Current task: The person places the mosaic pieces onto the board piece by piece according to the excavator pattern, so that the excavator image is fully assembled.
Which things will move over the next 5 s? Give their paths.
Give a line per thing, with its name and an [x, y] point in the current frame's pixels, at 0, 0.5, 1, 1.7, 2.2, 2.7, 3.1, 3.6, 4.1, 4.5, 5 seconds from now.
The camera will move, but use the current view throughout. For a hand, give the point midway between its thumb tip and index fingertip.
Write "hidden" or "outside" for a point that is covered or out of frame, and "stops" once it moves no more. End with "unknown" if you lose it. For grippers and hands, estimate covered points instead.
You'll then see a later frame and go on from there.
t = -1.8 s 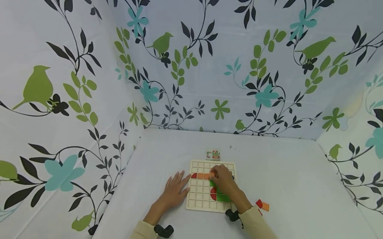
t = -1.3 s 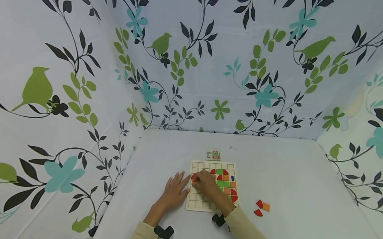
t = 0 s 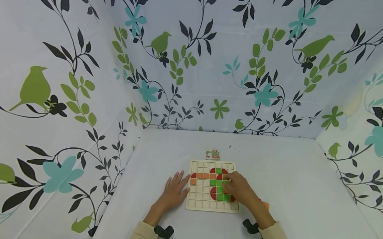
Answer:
orange square tile: [266, 206] [265, 206] [264, 203] [251, 183] [211, 183] [194, 187] stops
right hand: [220, 182] [261, 207] [259, 201] [245, 183] [207, 181] [190, 188] [190, 189] [192, 189] [228, 194] [251, 210] [246, 210]

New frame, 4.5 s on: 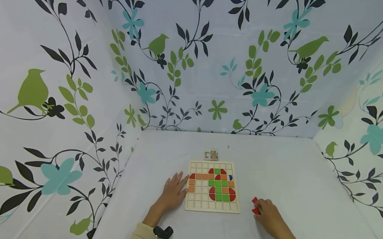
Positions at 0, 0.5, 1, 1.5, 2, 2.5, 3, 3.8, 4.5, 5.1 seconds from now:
red quarter-circle tile: [256, 211] [251, 209] [249, 206] [239, 190] [193, 193] [190, 196] stops
red quarter-circle tile: [255, 200] [255, 200] [255, 200] [255, 200] [255, 200] [255, 200] [255, 200] [254, 199] [254, 198] [244, 188]
right hand: [250, 210] [245, 210] [244, 206] [234, 191] [190, 193] [186, 196] [187, 196] [239, 189] [248, 198] [238, 189]

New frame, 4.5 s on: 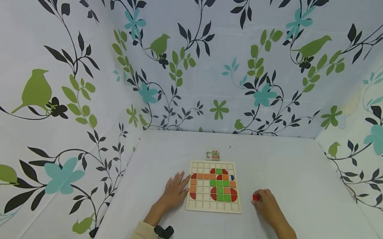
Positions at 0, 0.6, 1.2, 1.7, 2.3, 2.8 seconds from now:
red quarter-circle tile: [256, 198] [246, 188] [206, 190] [200, 194] stops
right hand: [249, 199] [240, 189] [201, 190] [195, 197] stops

